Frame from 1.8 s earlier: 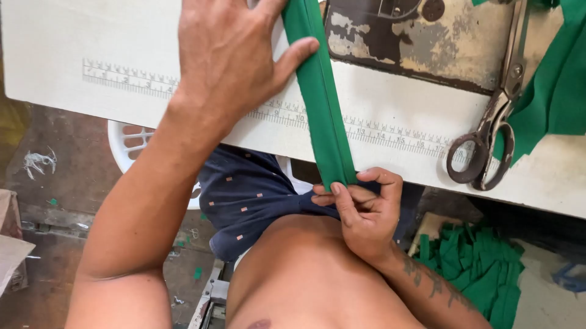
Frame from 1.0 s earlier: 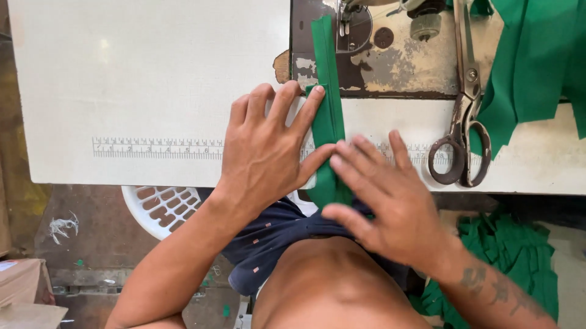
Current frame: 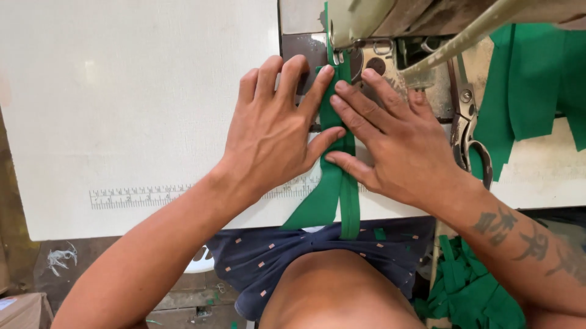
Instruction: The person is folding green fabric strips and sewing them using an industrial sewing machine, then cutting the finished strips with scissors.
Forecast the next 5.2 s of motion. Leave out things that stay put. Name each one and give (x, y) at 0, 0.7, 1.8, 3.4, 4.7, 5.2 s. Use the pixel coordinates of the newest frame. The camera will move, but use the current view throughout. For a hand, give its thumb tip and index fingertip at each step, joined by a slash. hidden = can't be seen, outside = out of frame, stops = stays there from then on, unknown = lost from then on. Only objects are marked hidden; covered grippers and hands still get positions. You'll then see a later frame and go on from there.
green zipper: (348, 123) (350, 126) (349, 123) (353, 142) (355, 127) (353, 132)
green fabric strip: (331, 151) (332, 148) (334, 148) (335, 174) (340, 153) (338, 161)
left hand: (342, 130)/(326, 68) (344, 119)/(321, 56) (349, 127)/(351, 76) (343, 238)/(318, 217) (344, 175)/(342, 137) (346, 179)/(338, 142)
right hand: (331, 157)/(333, 97) (332, 148)/(332, 88) (485, 80)/(504, 51) (440, 1)/(384, 36) (344, 231)/(339, 245) (362, 166)/(361, 154)

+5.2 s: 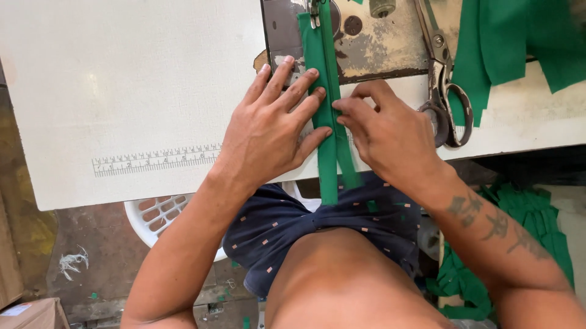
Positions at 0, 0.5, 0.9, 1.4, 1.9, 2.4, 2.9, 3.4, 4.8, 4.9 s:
green zipper: (333, 82) (331, 93) (335, 95) (335, 94) (338, 93) (336, 92) (332, 91) (329, 79) (322, 36) (321, 34)
green fabric strip: (322, 111) (319, 114) (323, 114) (323, 113) (326, 113) (326, 114) (321, 113) (320, 116) (310, 64) (309, 59)
left hand: (331, 129)/(321, 93) (331, 131)/(318, 94) (339, 140)/(321, 90) (333, 141)/(323, 92) (336, 137)/(328, 94) (337, 142)/(325, 100) (334, 144)/(319, 101) (332, 139)/(318, 94) unknown
right hand: (346, 116)/(344, 104) (389, 189)/(380, 194) (331, 189)/(332, 198) (337, 190)/(335, 202) (346, 199)/(357, 223) (346, 199)/(353, 219) (352, 147)/(361, 120) (326, 154)/(323, 104) (320, 115)/(310, 70) (319, 140)/(314, 98)

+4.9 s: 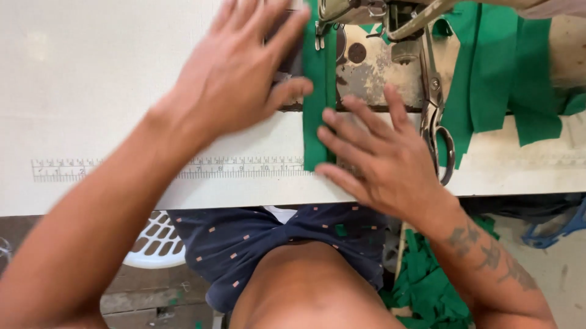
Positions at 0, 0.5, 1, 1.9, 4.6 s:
green zipper: (331, 59) (334, 75) (337, 74) (338, 73) (332, 40)
green fabric strip: (315, 82) (316, 87) (319, 86) (320, 80) (311, 9)
left hand: (316, 88)/(309, 12) (313, 172)/(315, 147) (328, 166)/(317, 153) (308, 127)/(318, 114) unknown
right hand: (313, 165)/(316, 125) (342, 163)/(343, 141) (338, 139)/(330, 124) (312, 161)/(323, 160) (306, 123)/(317, 65)

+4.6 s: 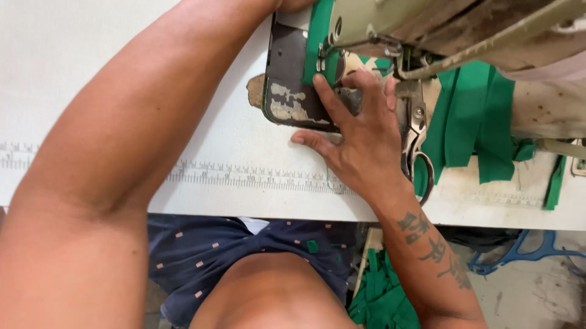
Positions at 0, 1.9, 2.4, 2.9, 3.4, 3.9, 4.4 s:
green zipper: (333, 60) hidden (97, 96) (131, 179) (137, 175) (235, 117) (278, 156)
green fabric strip: (318, 27) hidden (116, 127) (140, 192) (147, 181) (247, 154) (287, 210)
large metal scissors: (417, 133) (417, 133) (417, 133) (327, 261) (307, 244) (395, 192) (391, 161)

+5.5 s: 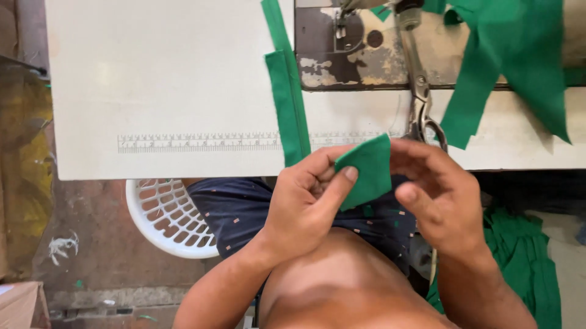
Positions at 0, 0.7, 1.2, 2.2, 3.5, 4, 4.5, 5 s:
green zipper: (296, 91) (296, 91) (296, 91) (296, 91) (333, 117) (333, 112) (340, 119) (337, 100)
green fabric strip: (287, 126) (287, 126) (287, 126) (287, 126) (330, 120) (331, 114) (338, 121) (335, 112)
green fabric strip: (364, 172) (377, 150) (383, 191) (330, 141) (345, 140) (346, 138) (356, 124) (355, 108)
left hand: (353, 170)/(365, 152) (353, 156)/(368, 153) (382, 191)/(375, 161) (321, 78)/(316, 81) (344, 68)/(340, 66) (343, 69)/(331, 70) (352, 112)/(335, 55) (354, 107)/(334, 55)
right hand: (398, 189)/(391, 143) (369, 163)/(378, 146) (380, 177)/(382, 170) (328, 187)/(332, 184) (343, 195)/(344, 193) (343, 196)/(344, 195) (406, 149)/(422, 107) (352, 102)/(345, 57)

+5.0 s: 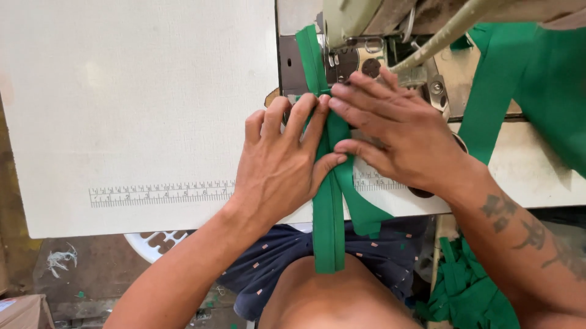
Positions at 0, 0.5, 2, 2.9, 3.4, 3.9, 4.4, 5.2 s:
green zipper: (327, 148) (318, 141) (329, 114) (326, 114) (327, 140) (328, 153) (327, 163) (324, 177)
green fabric strip: (321, 190) (311, 181) (316, 150) (313, 150) (314, 163) (313, 170) (313, 177) (309, 189)
green fabric strip: (346, 169) (342, 167) (347, 153) (348, 149) (351, 151) (350, 153) stops
left hand: (347, 154)/(322, 97) (332, 160)/(321, 107) (333, 129)/(328, 86) (332, 122)/(332, 90) (346, 124)/(332, 101) (343, 120)/(333, 91) (339, 127)/(331, 90) (338, 122)/(331, 88)
right hand: (344, 146)/(334, 101) (339, 155)/(329, 106) (344, 135)/(342, 79) (342, 126)/(346, 66) (422, 31)/(406, 15) outside outside (442, 19)/(433, 19)

